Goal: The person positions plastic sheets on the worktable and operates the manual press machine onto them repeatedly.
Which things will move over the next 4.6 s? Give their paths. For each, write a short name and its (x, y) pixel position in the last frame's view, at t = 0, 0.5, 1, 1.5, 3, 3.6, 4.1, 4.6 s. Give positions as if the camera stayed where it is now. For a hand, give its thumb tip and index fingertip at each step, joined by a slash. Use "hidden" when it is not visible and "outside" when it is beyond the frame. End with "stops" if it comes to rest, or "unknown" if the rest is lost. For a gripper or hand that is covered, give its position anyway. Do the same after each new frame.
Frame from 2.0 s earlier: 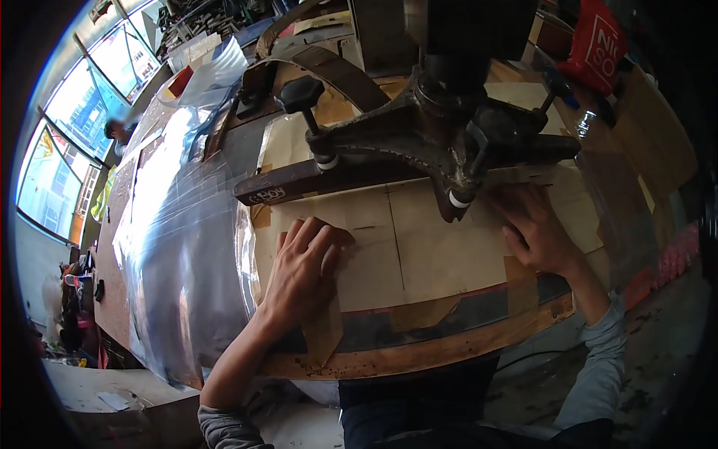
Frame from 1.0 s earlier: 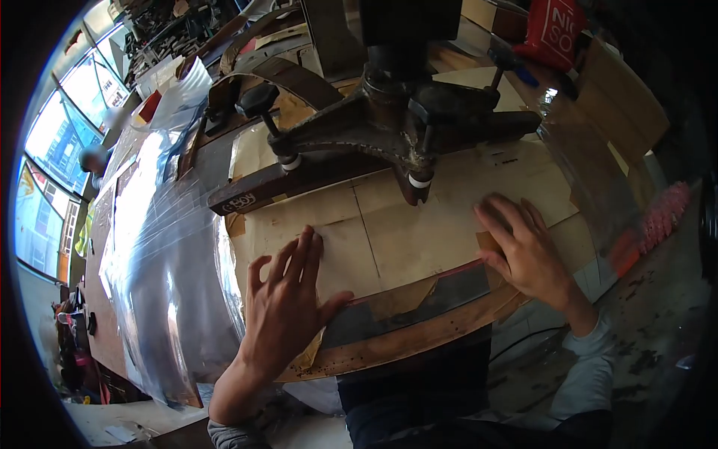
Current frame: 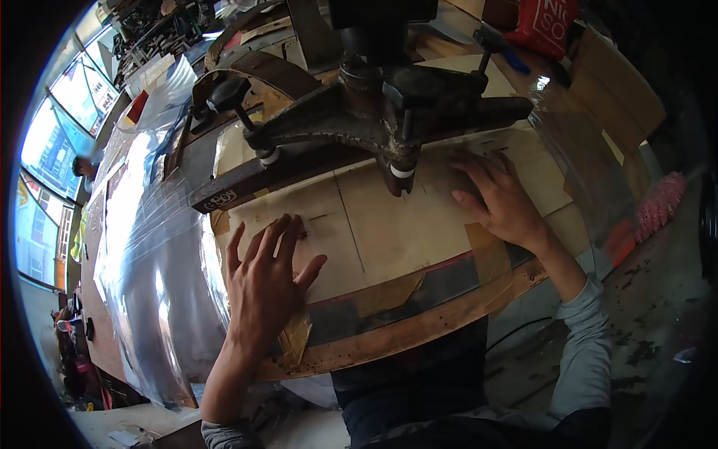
clear plastic sheet: (384, 224) (382, 221) (375, 231) (367, 233) (367, 231) (370, 230) (377, 222) (378, 222)
right hand: (456, 195)/(457, 163) (453, 195)/(448, 164) (463, 211)/(467, 173) (460, 210)/(453, 176) (465, 194)/(451, 167) stops

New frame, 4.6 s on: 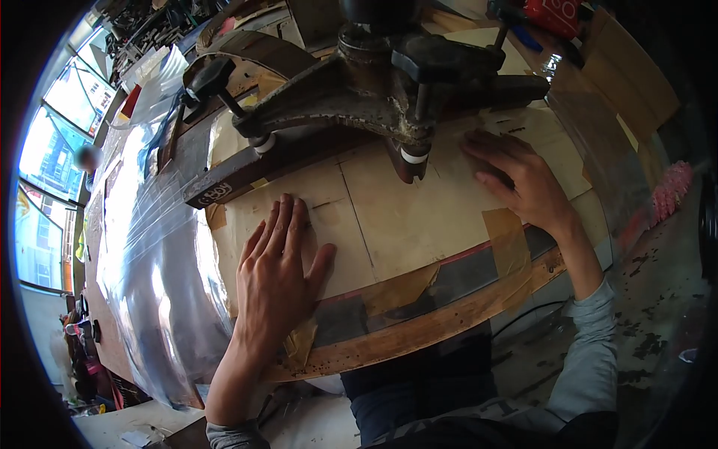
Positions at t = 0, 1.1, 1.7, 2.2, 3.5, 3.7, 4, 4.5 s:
clear plastic sheet: (387, 211) (386, 227) stops
left hand: (326, 248)/(294, 201) (309, 345)/(299, 322) (358, 348)/(346, 325) (357, 337)/(345, 324) (353, 337)/(345, 331) (355, 337)/(345, 330) (357, 341)/(347, 335) (358, 358)/(350, 347)
right hand: (480, 176)/(470, 146) (449, 350)/(461, 297) (458, 328)/(472, 282) (460, 330)/(470, 285) (460, 327)/(471, 284) (459, 327)/(471, 286) (461, 334)/(476, 295) (452, 352)/(474, 305)

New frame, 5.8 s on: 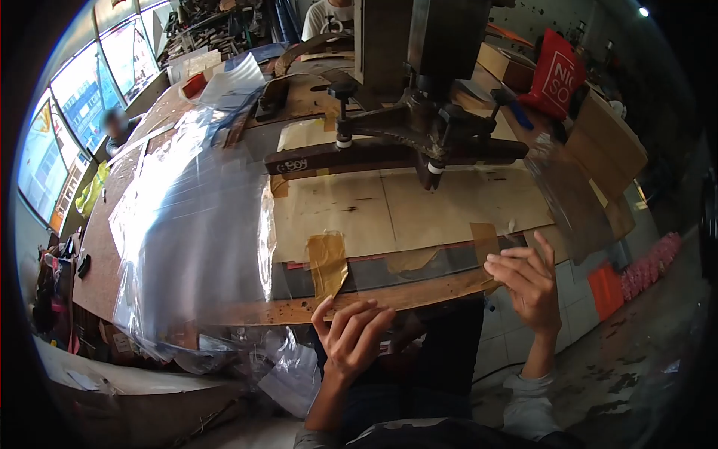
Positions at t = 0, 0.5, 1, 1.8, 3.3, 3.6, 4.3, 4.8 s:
clear plastic sheet: (409, 216) (409, 216) (402, 219) (412, 234) hidden hidden hidden hidden
left hand: (382, 317)/(389, 313) (376, 348)/(368, 325) (385, 303)/(391, 278) (389, 306)/(390, 277) (123, 209)/(113, 188) (162, 223)/(148, 194) (404, 268)/(390, 257) (441, 288)/(440, 262)
right hand: (498, 275)/(490, 266) (471, 330)/(454, 301) (400, 242)/(391, 226) (478, 253)/(470, 238) (549, 177)/(533, 174) (556, 182)/(553, 179) (532, 165)/(529, 154) (560, 155)/(557, 153)

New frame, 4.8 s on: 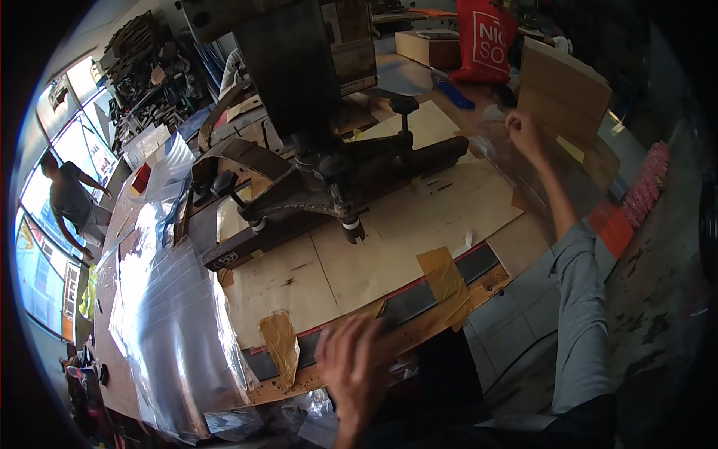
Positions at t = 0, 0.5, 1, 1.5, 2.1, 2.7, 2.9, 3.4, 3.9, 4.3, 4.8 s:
clear plastic sheet: (533, 174) (543, 172) (568, 167) (623, 265) (394, 427) (427, 416) (416, 418) (404, 402) (392, 369) (386, 360) (384, 358)
left hand: (393, 343)/(383, 321) (538, 265)/(533, 203) (554, 268)/(548, 209) (557, 291)/(562, 238) (347, 420)/(366, 381) outside/(347, 406) (347, 448)/(307, 415) (326, 425)/(314, 398) (305, 393)/(296, 368) (301, 384)/(288, 360) (301, 382)/(282, 360)
right hand: (511, 127)/(506, 126) (547, 124)/(544, 126) (617, 95)/(613, 96) unknown

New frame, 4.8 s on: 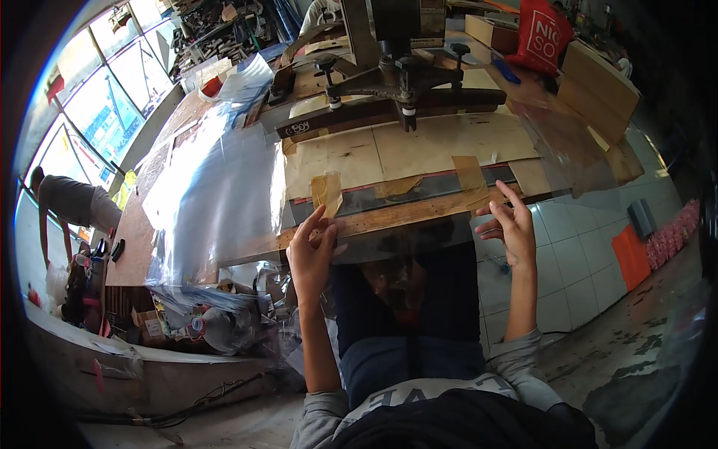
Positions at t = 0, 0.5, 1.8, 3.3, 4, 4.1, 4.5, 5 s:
clear plastic sheet: (412, 220) (415, 221) (415, 227) (417, 247) (416, 239) stops
left hand: (333, 228)/(323, 207) (334, 230)/(321, 209) (339, 249)/(337, 231) (340, 260)/(342, 261) (343, 249)/(341, 251) stops
right hand: (493, 201)/(497, 182) (502, 198)/(503, 185) (504, 215)/(507, 200) (502, 224)/(495, 230) (492, 214)/(487, 212) stops

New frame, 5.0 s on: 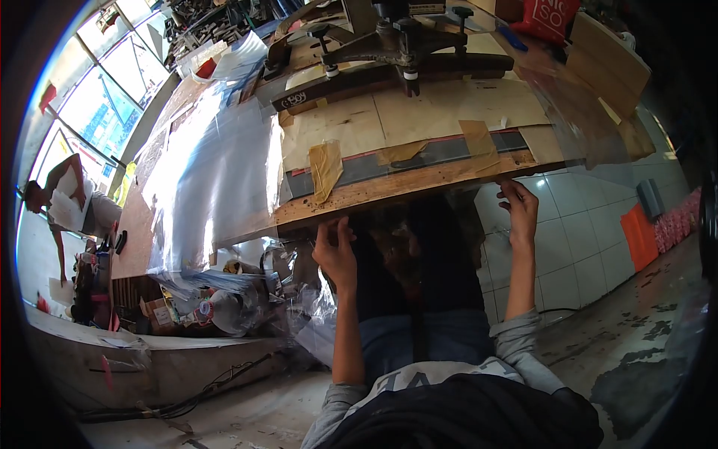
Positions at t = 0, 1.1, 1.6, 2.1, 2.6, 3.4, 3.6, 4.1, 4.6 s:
clear plastic sheet: (424, 208) (424, 173) stops
left hand: (343, 219)/(341, 220) (399, 183)/(393, 167) (398, 184)/(394, 167) (397, 184)/(395, 167) (397, 184)/(395, 168) (397, 184)/(395, 168) (397, 184)/(395, 169) (397, 184)/(395, 168) (402, 202)/(397, 176)
right hand: (503, 182)/(499, 180) (465, 171)/(460, 151) stops

